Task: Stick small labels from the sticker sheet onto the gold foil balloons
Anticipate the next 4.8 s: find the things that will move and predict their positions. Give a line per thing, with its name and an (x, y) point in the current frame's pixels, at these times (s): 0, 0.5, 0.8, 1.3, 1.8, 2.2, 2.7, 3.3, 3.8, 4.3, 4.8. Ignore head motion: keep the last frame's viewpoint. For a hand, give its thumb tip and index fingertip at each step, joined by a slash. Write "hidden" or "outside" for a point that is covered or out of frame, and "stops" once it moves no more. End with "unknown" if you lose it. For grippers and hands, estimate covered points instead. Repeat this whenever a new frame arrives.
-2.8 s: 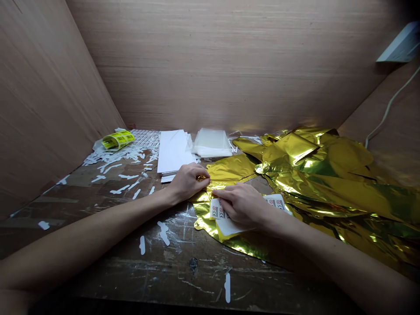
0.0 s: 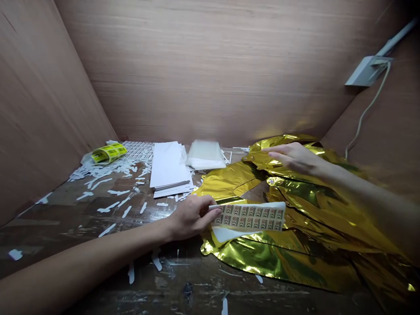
sheet of CE label stickers: (248, 219) (240, 208) (235, 215) (234, 221) (240, 235) (254, 257) stops
left hand: (218, 212)/(214, 216) (221, 215)/(224, 207) (218, 211)/(221, 208) (218, 209)/(219, 207) (218, 207)/(220, 205) (201, 193)/(213, 194) (201, 192)/(210, 194) (207, 197)/(212, 195) (211, 195)/(210, 194) stops
right hand: (269, 158)/(261, 155) (226, 210)/(226, 210) (228, 208)/(225, 209) (227, 207)/(228, 211) (226, 212)/(239, 221) (230, 233)/(247, 238) stops

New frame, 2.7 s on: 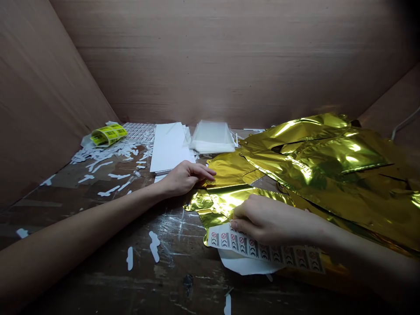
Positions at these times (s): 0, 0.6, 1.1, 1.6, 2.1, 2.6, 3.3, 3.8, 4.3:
sheet of CE label stickers: (259, 252) (261, 252) (261, 251) (261, 252) (260, 253) (261, 253) (262, 255) (248, 237) (204, 166)
gold foil balloon 2: (279, 198) (279, 198) (279, 198) (279, 198) (279, 198) (279, 198) (279, 198) (279, 198) (268, 224)
left hand: (204, 178)/(215, 181) (210, 184)/(216, 181) (215, 181)/(215, 181) (214, 180)/(213, 179) (213, 180)/(213, 179) (213, 181)/(214, 180) (217, 181)/(212, 175) (233, 222)/(233, 204) (177, 156)/(192, 150)
right hand: (234, 226)/(253, 232) (234, 225)/(253, 233) (234, 224)/(253, 232) (234, 225)/(254, 231) (234, 224)/(255, 232) (234, 226)/(253, 233) (235, 228)/(253, 234) (235, 213)/(240, 216) (245, 226)/(252, 225)

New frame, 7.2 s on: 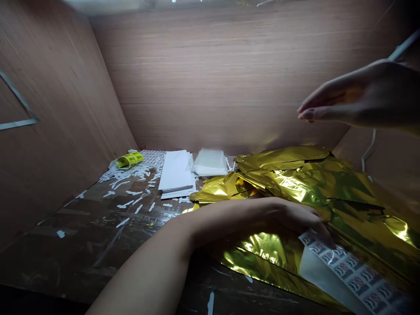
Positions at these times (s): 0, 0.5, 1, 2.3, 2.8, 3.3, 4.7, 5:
sheet of CE label stickers: hidden (299, 239) (239, 215) (226, 241) (225, 242) (224, 243) (225, 245) (224, 247)

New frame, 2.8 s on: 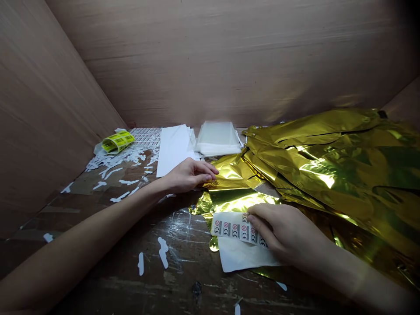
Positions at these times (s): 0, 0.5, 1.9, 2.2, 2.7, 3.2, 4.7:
sheet of CE label stickers: (245, 240) (245, 241) (246, 244) (246, 246) (233, 174) (214, 138) (269, 302)
gold foil balloon 3: (264, 199) (264, 199) (264, 199) (264, 199) (264, 199) (273, 222) (367, 169)
left hand: (213, 179)/(217, 181) (214, 179)/(217, 181) (214, 183)/(218, 180) (216, 176)/(217, 177) (219, 168)/(218, 164) (198, 142)/(196, 137) (244, 270)/(247, 252)
right hand: (250, 218)/(259, 229) (250, 218)/(260, 229) (249, 221)/(255, 230) (249, 222)/(257, 232) (263, 188)/(257, 180) (248, 237)/(245, 231) (333, 146)/(329, 140)

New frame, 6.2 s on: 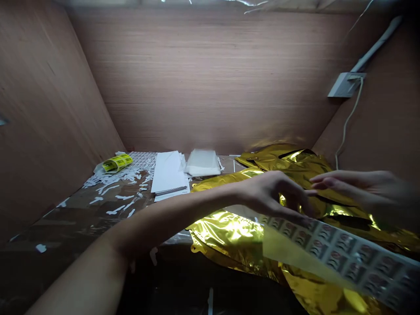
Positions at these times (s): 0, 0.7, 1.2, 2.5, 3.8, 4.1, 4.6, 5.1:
sheet of CE label stickers: (335, 254) (220, 227) (219, 246) (220, 248) (220, 250) stops
left hand: (310, 232)/(313, 222) (216, 213)/(217, 210) (191, 196)/(196, 195) (181, 201)/(192, 203) (185, 202)/(194, 201) (194, 203)/(194, 202) (196, 201)/(196, 199) (199, 201)/(195, 200)

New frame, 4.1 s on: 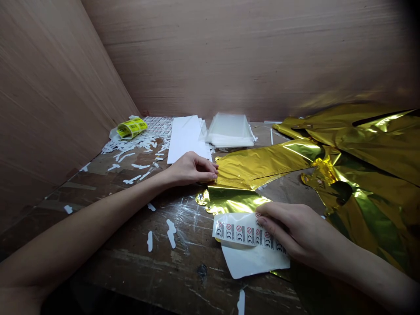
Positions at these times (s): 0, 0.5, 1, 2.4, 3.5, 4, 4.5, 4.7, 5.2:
sheet of CE label stickers: (251, 242) (251, 245) (251, 247) (217, 127) (230, 180) (228, 216) (251, 200) (260, 192) (251, 191)
gold foil balloon 4: (261, 200) (261, 200) (261, 200) (314, 235) (370, 183) (387, 185) (395, 186) outside outside
left hand: (216, 180)/(216, 178) (219, 177)/(218, 174) (223, 177)/(217, 175) (198, 138)/(199, 138) (192, 175)/(190, 174) (202, 193)/(199, 191) (223, 189)/(219, 186) (230, 185)/(226, 186) (239, 201)/(243, 195)
right hand: (261, 220)/(263, 227) (261, 222)/(260, 226) (262, 222)/(260, 225) (264, 260)/(250, 250) (317, 147)/(314, 162) unknown

